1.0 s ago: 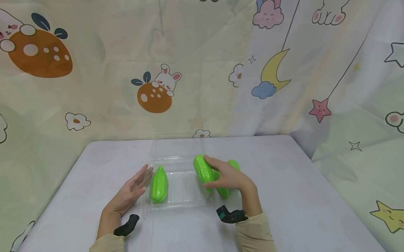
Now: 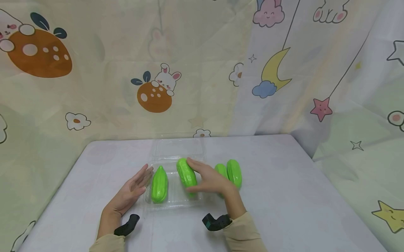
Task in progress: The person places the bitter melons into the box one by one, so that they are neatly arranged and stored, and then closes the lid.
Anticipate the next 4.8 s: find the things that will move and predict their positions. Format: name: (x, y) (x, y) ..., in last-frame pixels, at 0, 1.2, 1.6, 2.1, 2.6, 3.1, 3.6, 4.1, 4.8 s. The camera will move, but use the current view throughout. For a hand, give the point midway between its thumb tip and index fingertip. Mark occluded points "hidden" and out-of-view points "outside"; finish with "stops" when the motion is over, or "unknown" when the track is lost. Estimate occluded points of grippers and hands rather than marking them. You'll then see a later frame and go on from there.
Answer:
green toy bitter melon: (187, 176) hidden (176, 180) (176, 181) (176, 182) (176, 183) stops

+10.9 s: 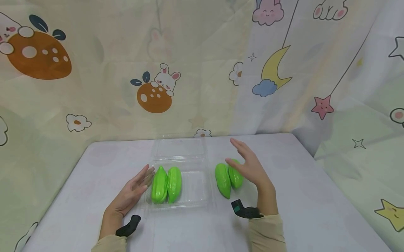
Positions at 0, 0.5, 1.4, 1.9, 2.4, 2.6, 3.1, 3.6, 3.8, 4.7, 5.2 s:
right hand: (230, 150) (238, 152) (239, 167) unknown

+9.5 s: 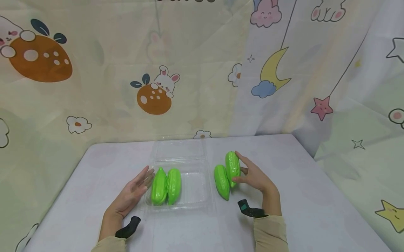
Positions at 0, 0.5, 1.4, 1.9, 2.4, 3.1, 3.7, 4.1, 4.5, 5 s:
green toy bitter melon: hidden (232, 168) (229, 167) (228, 167) (226, 167) (224, 166) (222, 164) (220, 164) (218, 164) (213, 165)

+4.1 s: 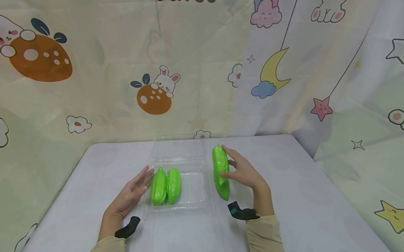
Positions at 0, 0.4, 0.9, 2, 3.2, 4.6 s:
green toy bitter melon: (220, 164) (218, 164) (213, 165) (201, 169) (188, 177) hidden
right hand: (221, 161) (219, 161) (213, 162) (201, 166) (187, 175) unknown

